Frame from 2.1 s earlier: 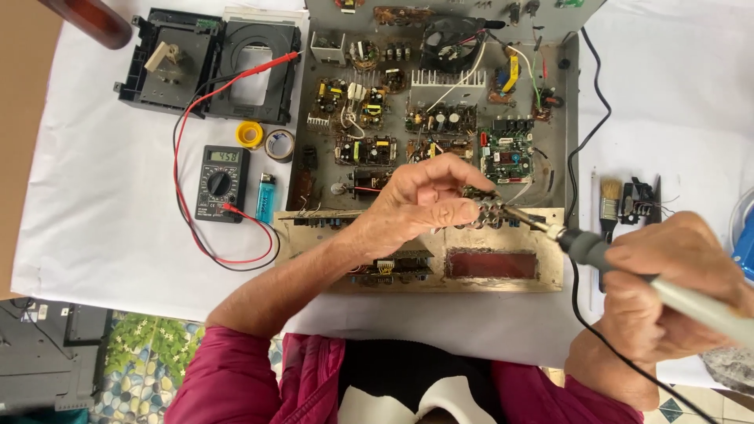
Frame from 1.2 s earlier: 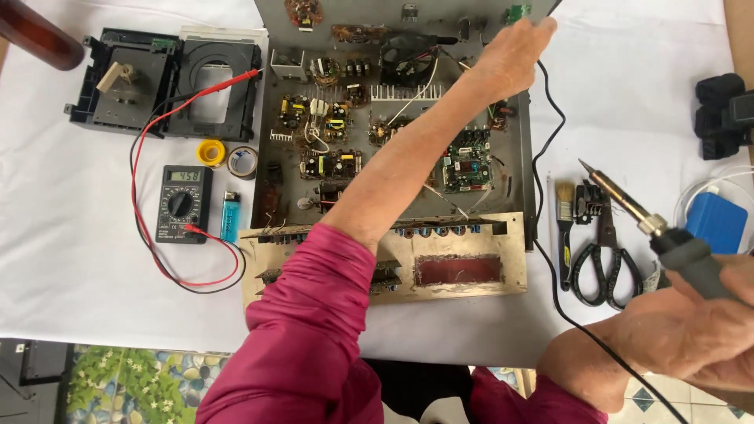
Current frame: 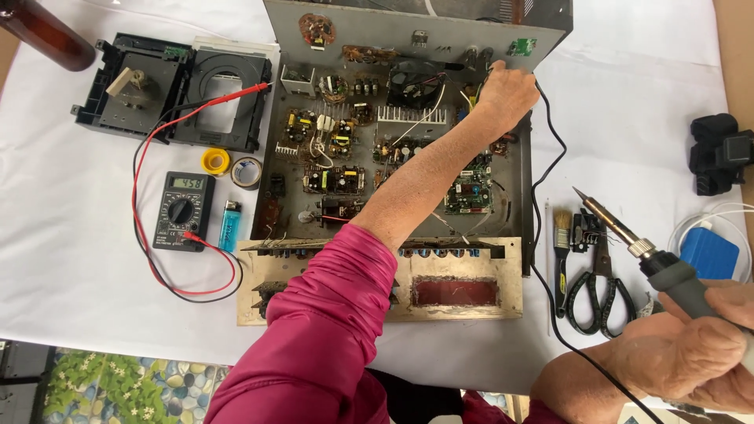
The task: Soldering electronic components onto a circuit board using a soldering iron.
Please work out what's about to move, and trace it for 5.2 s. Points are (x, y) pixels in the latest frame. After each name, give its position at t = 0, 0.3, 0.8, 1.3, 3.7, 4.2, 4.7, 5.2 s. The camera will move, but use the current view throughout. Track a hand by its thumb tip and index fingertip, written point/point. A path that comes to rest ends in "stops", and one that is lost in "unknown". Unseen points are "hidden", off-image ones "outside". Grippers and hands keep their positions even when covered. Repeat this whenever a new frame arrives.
grey and white soldering iron: (683, 286) (689, 290) (673, 286) (672, 291) (621, 266) (538, 198) (552, 193) (513, 187)
left hand: (501, 107)/(515, 104) (514, 104)/(526, 93) (507, 110)/(523, 96) (513, 96)/(522, 93) (491, 177)/(503, 153) (373, 252)/(366, 231) (394, 257)/(390, 237) (387, 253)/(386, 231)
right hand: (726, 341)/(691, 316) (732, 340)/(713, 299) (714, 333)/(688, 320) (706, 323)/(717, 314) (636, 262)/(639, 288) (520, 199)/(518, 182) (533, 192)/(536, 173) (491, 185)/(489, 172)

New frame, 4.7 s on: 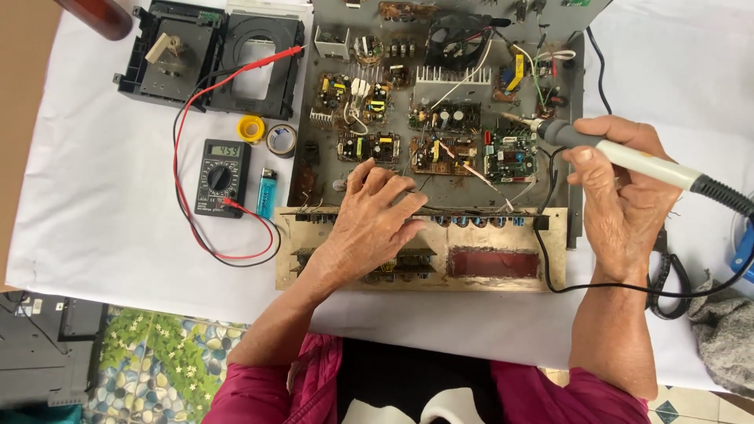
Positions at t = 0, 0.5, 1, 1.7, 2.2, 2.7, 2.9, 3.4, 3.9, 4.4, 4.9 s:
grey and white soldering iron: (601, 148) (556, 145) (537, 149) (541, 156) (559, 139) (530, 137) (530, 139) (519, 146) stops
right hand: (580, 147)/(583, 128) (531, 143)/(529, 129) (513, 149)/(510, 138) (511, 158)/(513, 145) (529, 137)/(527, 133) (503, 137)/(503, 127) (502, 142)/(503, 130) (493, 148)/(496, 133) (494, 148)/(497, 134) (493, 152)/(494, 139) (493, 151)/(493, 141)

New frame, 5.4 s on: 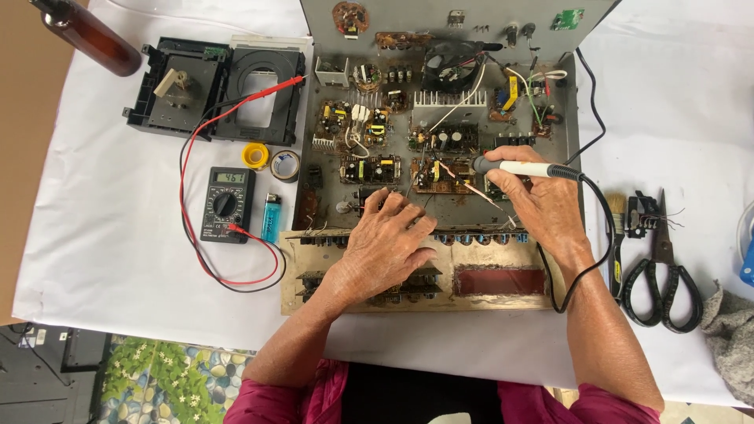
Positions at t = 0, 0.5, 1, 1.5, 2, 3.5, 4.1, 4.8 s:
grey and white soldering iron: (512, 167) (520, 166) (509, 171) (501, 168) (513, 155) (492, 163) stops
right hand: (492, 169)/(491, 159) (492, 169)/(492, 157) (487, 170)/(488, 159) (480, 168)/(482, 160) (490, 153)/(491, 149) (467, 162)/(475, 155) (468, 158)/(476, 153) (471, 157)/(478, 155)

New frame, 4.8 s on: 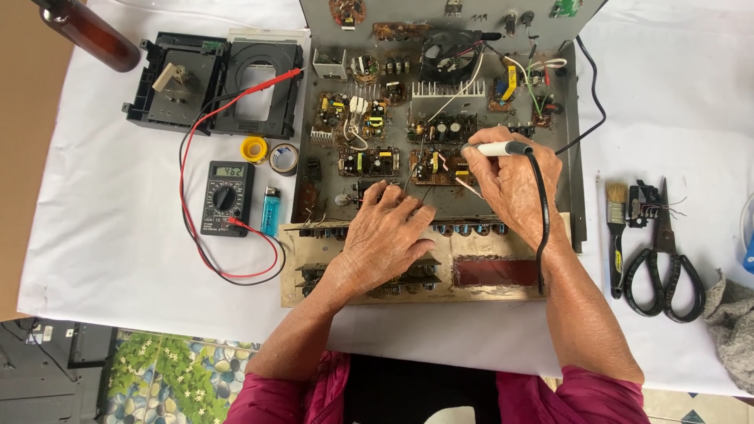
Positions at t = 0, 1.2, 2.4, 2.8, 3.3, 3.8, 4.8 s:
grey and white soldering iron: (489, 148) (528, 133) (506, 140) stops
short white and red wire: (465, 185) (472, 154) (464, 145) (464, 146) (463, 147) (460, 153) (458, 160)
left hand: (432, 244)/(428, 215) (444, 149)/(444, 140) (432, 141)/(431, 137) (434, 143)/(432, 136) (433, 144)/(431, 139) (432, 148)/(430, 141) (429, 152)/(431, 141)
right hand: (468, 146)/(475, 143) (500, 124)/(499, 128) (485, 137)/(486, 134) stops

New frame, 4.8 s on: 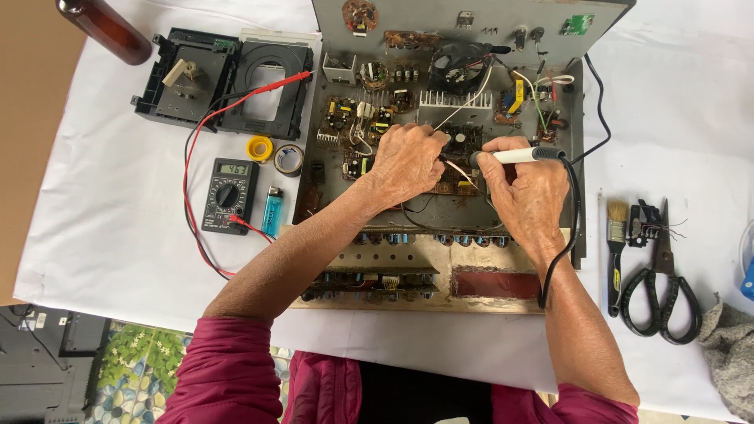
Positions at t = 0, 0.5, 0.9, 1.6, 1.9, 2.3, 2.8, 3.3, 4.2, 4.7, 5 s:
grey and white soldering iron: (508, 157) (518, 155) (514, 155) (517, 155) (516, 153) (516, 155) (529, 157) (512, 165) (493, 172) (519, 165) (550, 160)
short white and red wire: (462, 172) (467, 168) (468, 168) (479, 171) (477, 164) (472, 149) (477, 148) (466, 157) (453, 169) (460, 174) (468, 183)
left hand: (433, 162)/(435, 151) (432, 156)/(434, 148) (431, 156)/(434, 148) (451, 162)/(449, 158) (458, 157)/(458, 154) (451, 141)/(447, 143) (451, 137)/(446, 138) (451, 140)/(446, 139) (440, 150)/(445, 142) (441, 149)/(443, 145) (440, 156)/(449, 147)
right hand: (486, 152)/(489, 151) (494, 148)/(493, 154) (492, 147)/(493, 153) (493, 147)/(492, 156) (494, 147)/(494, 154) (492, 149)/(490, 157) (501, 146)/(496, 151) (483, 160)/(479, 160) (468, 172)/(467, 164) (495, 157)/(492, 163) (528, 145)/(520, 155)

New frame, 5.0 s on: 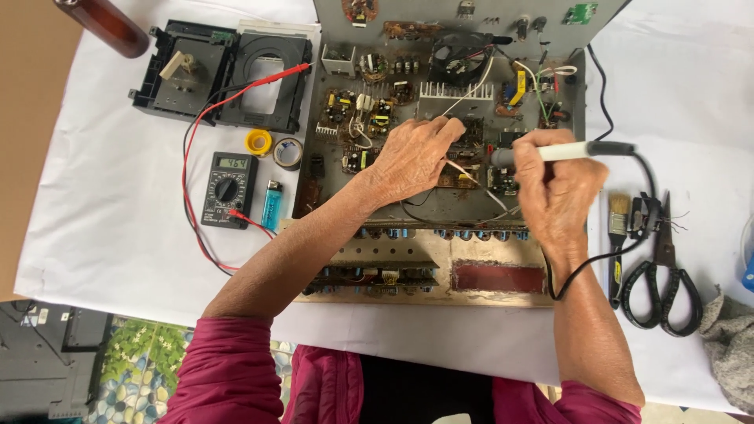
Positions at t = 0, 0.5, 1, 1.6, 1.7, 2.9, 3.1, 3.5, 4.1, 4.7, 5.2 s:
grey and white soldering iron: (551, 152) (576, 141) (540, 138) (534, 137) (535, 137) (535, 143) (545, 144) (551, 148) (565, 153) (588, 163) (513, 189)
short white and red wire: (469, 175) (474, 185) (456, 203) (453, 205) (462, 192) (477, 182) stops
left hand: (440, 149)/(449, 139) (433, 150)/(445, 135) (431, 182)/(432, 174) (416, 187)/(429, 174) (415, 170)/(436, 160) (425, 121)/(441, 100) (423, 123)/(439, 105) (423, 123)/(441, 107) (423, 115)/(438, 102) (421, 123)/(437, 87) (369, 179)/(356, 193)
right hand: (530, 136)/(522, 147) (555, 126)/(543, 137) (516, 131)/(515, 127) (514, 129)/(514, 128) (514, 129)/(514, 128) (512, 136)/(513, 134) (519, 132)/(518, 131) (525, 135)/(523, 134) (538, 135)/(534, 134) (604, 156)/(586, 150) (494, 184)/(490, 172)

